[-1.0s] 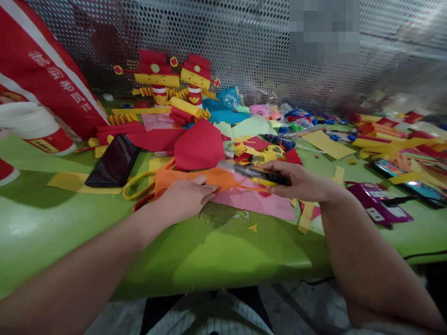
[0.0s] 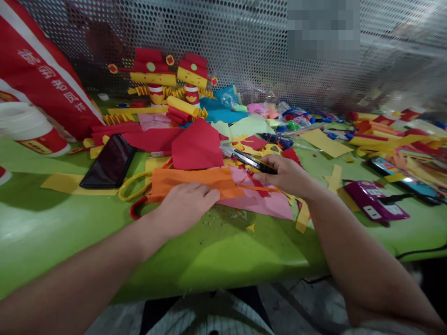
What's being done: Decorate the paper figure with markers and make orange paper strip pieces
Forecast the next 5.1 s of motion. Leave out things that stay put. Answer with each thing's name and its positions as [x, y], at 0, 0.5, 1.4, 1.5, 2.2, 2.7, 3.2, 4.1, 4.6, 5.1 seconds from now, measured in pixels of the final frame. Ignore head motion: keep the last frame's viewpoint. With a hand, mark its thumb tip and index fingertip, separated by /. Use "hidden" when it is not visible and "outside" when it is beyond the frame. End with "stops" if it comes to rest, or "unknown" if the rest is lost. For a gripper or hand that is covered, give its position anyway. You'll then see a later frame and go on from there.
black and yellow utility knife: [257, 165] [255, 166] [255, 165] [256, 164] [255, 164] [258, 167] [255, 174] [237, 180] stops
left hand: [203, 200]/[208, 201] [214, 196]/[205, 199] [214, 201]/[214, 197] [213, 203]/[214, 197] [201, 197]/[209, 199] [204, 187]/[223, 181] [202, 196]/[230, 193] [214, 192]/[205, 192] [211, 193]/[203, 191] [194, 191]/[191, 192]
right hand: [251, 176]/[253, 169] [251, 177]/[252, 171] [251, 177]/[252, 171] [252, 175]/[251, 170] [251, 176]/[251, 171] [255, 178]/[248, 166] [253, 183]/[247, 174] [230, 191]/[238, 184] stops

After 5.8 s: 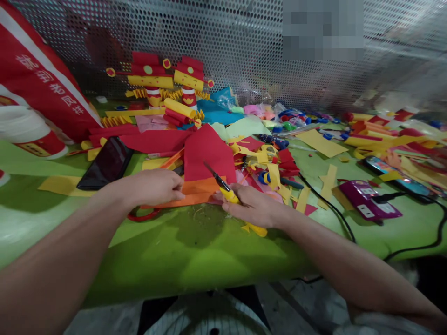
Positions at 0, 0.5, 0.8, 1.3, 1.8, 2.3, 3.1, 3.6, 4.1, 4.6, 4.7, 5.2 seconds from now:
black and yellow utility knife: [232, 195] [234, 193] [239, 190] [250, 171] [254, 186] [254, 187] [252, 189] stops
orange paper sheet: [186, 194] [188, 191] [187, 189] [187, 191] [187, 191] [187, 192] [188, 191] [198, 189] stops
left hand: [179, 195]/[171, 201] [180, 197]/[187, 196] unknown
right hand: [220, 206]/[228, 211] [224, 204]/[235, 208] [230, 200]/[241, 205] [245, 181]/[237, 168] [259, 189]/[245, 177] [261, 188]/[246, 179] [254, 191]/[242, 182] [255, 187]/[241, 180] [257, 187]/[243, 182] stops

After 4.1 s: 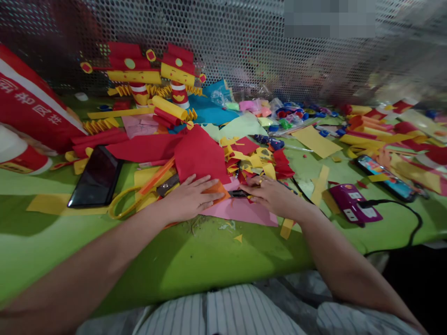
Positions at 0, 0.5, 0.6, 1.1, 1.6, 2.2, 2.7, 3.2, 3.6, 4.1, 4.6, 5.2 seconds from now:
black and yellow utility knife: [244, 194] [245, 195] [245, 195] [245, 195] [244, 196] [244, 196] [245, 196] [245, 196] [245, 197] [244, 196] [245, 197] [257, 192]
left hand: [209, 203]/[223, 196] [212, 203]/[224, 194] [211, 203]/[224, 194] [214, 203]/[225, 193] [215, 202]/[224, 193] [216, 202]/[224, 192] [217, 202]/[225, 193] [217, 202]/[225, 193] [217, 202]/[224, 193] [217, 201]/[225, 191] [217, 201]/[225, 191] [215, 200]/[214, 192]
right hand: [251, 195]/[237, 189] [251, 197]/[237, 190] [251, 198]/[237, 191] [250, 198]/[236, 191] [247, 198]/[234, 191] [248, 197]/[235, 192] [248, 199]/[235, 192] [249, 199]/[235, 192] [249, 199]/[235, 192] [249, 198]/[235, 191] [249, 200]/[235, 193] [261, 195]/[245, 188]

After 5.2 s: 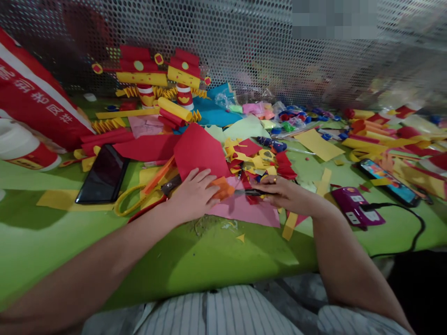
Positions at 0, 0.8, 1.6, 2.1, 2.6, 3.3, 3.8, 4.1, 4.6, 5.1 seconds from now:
black and yellow utility knife: [260, 193] [262, 181] [248, 198] [247, 199] [245, 201] [240, 198] [239, 199] [239, 200] [240, 196] [238, 194]
left hand: [218, 199]/[216, 191] [212, 209]/[217, 210] [214, 198]/[208, 196] [204, 199]/[222, 200] [204, 199]/[224, 199] [205, 196]/[223, 192] [206, 195]/[225, 191] [206, 195]/[225, 191] [195, 194]/[214, 193] [196, 191]/[214, 184]
right hand: [264, 196]/[248, 188] [257, 186]/[247, 172] [253, 198]/[236, 195] [245, 201]/[234, 195] [249, 204]/[236, 197] [241, 204]/[235, 198] [239, 204]/[234, 200] [238, 206]/[234, 201] [243, 201]/[234, 197] [240, 199]/[233, 195]

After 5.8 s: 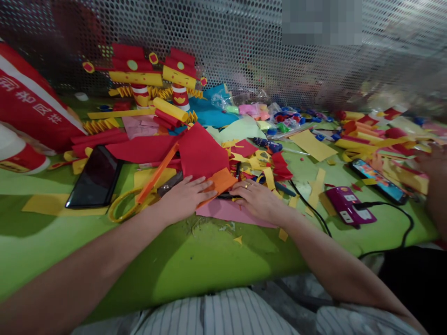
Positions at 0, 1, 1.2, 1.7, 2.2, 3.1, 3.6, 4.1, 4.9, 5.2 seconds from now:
black and yellow utility knife: [234, 196] [229, 202] [229, 202] [228, 202] [224, 203] [217, 208] [217, 209] [212, 212] [210, 213] [212, 219]
left hand: [197, 200]/[215, 195] [198, 198]/[215, 195] [198, 199]/[215, 195] [198, 198]/[216, 192] [202, 196]/[218, 188] [203, 196]/[219, 189] [202, 194]/[217, 188] [205, 195]/[217, 188] [207, 196]/[218, 188] [209, 195]/[216, 185]
right hand: [234, 200]/[227, 197] [230, 206]/[224, 203] [229, 206]/[223, 202] [232, 206]/[225, 202] [227, 206]/[221, 203] [225, 212]/[216, 210] [220, 213]/[214, 209] [217, 216]/[213, 212] [216, 217]/[211, 215] [221, 221]/[214, 217]

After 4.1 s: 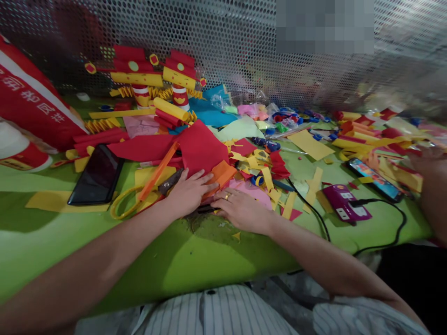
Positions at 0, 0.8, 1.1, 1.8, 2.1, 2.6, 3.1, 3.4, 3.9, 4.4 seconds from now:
black and yellow utility knife: [212, 208] [209, 209] [211, 215] [228, 207] [227, 208] [215, 171] [206, 176] [203, 170] stops
orange paper sheet: [203, 187] [204, 187] [204, 187] [205, 185] [199, 188] [192, 194] stops
orange paper strip: hidden hidden hidden hidden [209, 170] [164, 130] [171, 153] [170, 125] [244, 209] [235, 191]
orange paper strip: [158, 172] [158, 172] [158, 172] [158, 172] [158, 172] [158, 172] [158, 172] [155, 161] [222, 181] [234, 171]
left hand: [204, 193]/[216, 186] [207, 194]/[217, 186] [208, 193]/[215, 183] [203, 198]/[195, 195] [199, 185]/[189, 189] [160, 148]/[156, 151] [169, 168]/[157, 171] [158, 151]/[154, 153] [215, 214]/[215, 202] [204, 201]/[206, 196]
right hand: [217, 213]/[212, 209] [215, 214]/[210, 212] [220, 217]/[213, 214] [235, 206]/[229, 206] [231, 217]/[227, 203] [214, 180]/[214, 174] [226, 188]/[234, 198] [239, 180]/[233, 181] [214, 203]/[206, 207] [241, 180]/[228, 172]

